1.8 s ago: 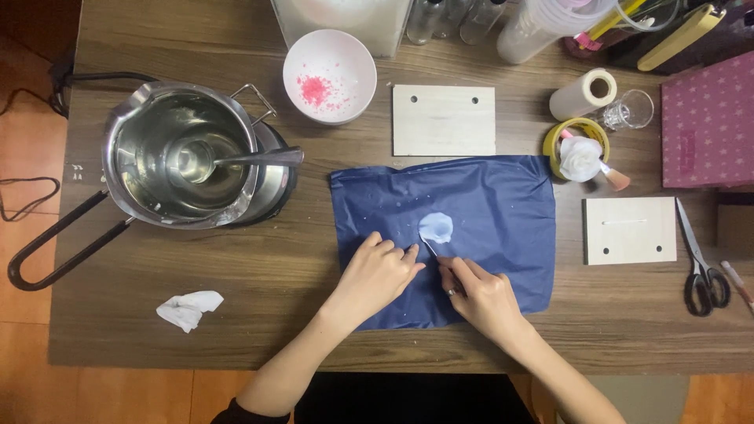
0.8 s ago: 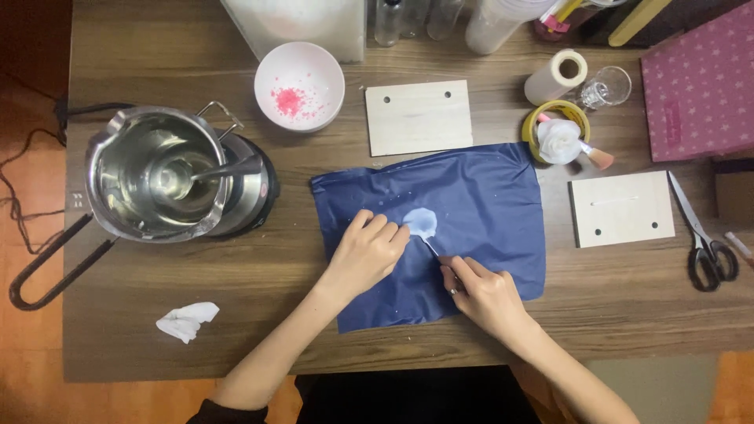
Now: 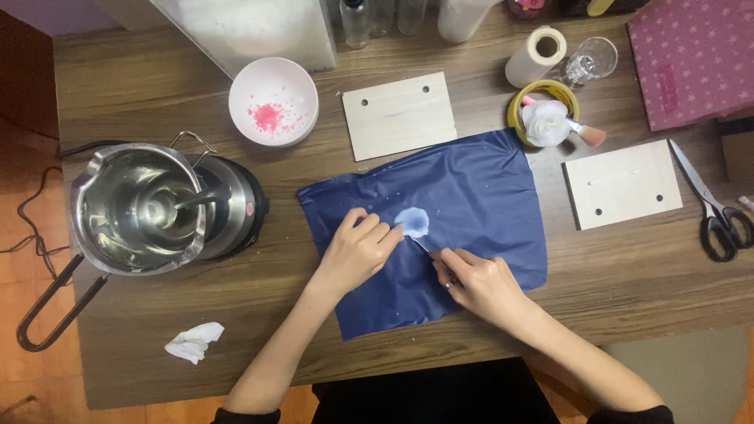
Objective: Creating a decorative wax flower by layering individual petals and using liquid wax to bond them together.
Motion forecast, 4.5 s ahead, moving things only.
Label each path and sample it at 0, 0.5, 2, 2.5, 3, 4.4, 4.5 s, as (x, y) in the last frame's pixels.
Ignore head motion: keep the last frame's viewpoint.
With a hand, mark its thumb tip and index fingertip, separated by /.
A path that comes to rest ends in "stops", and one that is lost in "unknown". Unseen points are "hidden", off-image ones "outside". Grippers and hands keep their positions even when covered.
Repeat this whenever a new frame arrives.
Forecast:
thin metal craft knife: (426, 250) (425, 250) (422, 248) (417, 248) stops
left hand: (387, 233)/(401, 230) (386, 229)/(401, 228) (395, 236)/(401, 225) (384, 237)/(386, 225) stops
right hand: (438, 264)/(448, 275) (440, 265)/(440, 268) (435, 262)/(434, 263) (432, 262)/(432, 266) (427, 262)/(427, 264) stops

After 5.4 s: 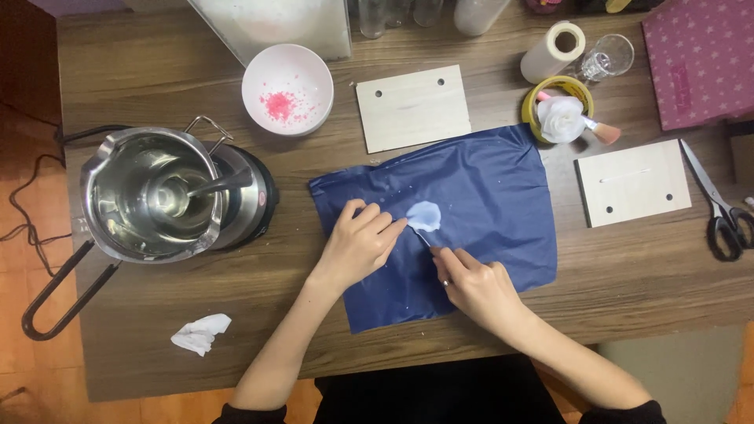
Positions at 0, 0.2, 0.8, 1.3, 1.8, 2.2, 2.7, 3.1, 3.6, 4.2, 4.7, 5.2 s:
thin metal craft knife: (428, 244) (427, 245) (444, 243) (450, 242) (454, 237) (455, 233) (457, 229) (461, 224) (462, 223) (463, 222) stops
left hand: (394, 227)/(405, 224) (402, 227)/(411, 222) (410, 226)/(418, 228) (423, 226)/(429, 226) (428, 228)/(429, 228) stops
right hand: (444, 264)/(446, 274) (444, 265)/(447, 276) (464, 268)/(466, 275) (467, 264)/(471, 272) (478, 250)/(476, 256) (476, 243)/(467, 237) (478, 238)/(469, 234) (495, 228)/(476, 226) (499, 225)/(475, 225) (496, 223)/(475, 222) stops

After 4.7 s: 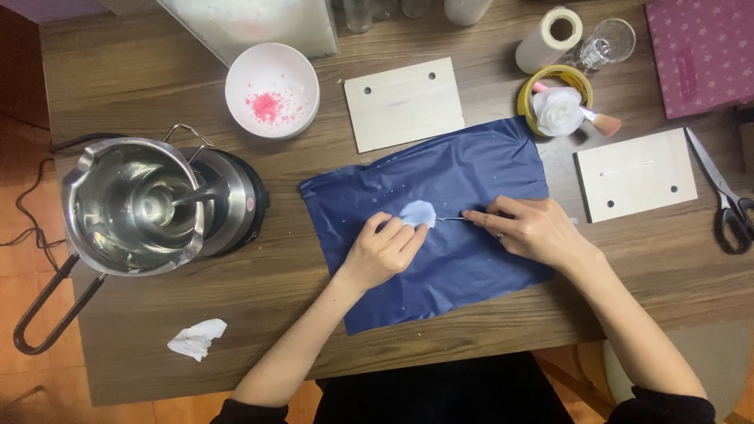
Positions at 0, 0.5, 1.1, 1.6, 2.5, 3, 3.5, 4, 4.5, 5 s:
thin metal craft knife: (455, 218) (456, 214) (455, 211) (455, 209) (455, 208) (453, 202) (450, 201) (446, 199) (444, 199) (440, 197)
left hand: (420, 229)/(425, 229) (421, 229)/(424, 230) (421, 229)/(423, 231) (421, 230)/(422, 232) (434, 243)/(413, 189) (434, 245)/(415, 193) stops
right hand: (488, 221)/(470, 218) (486, 216)/(469, 215) (485, 209)/(467, 209) (485, 206)/(469, 205) (477, 206)/(469, 205) (477, 200)/(466, 200) (472, 198)/(463, 197) (470, 199)/(458, 197) (467, 198)/(454, 196) (460, 196)/(450, 194)

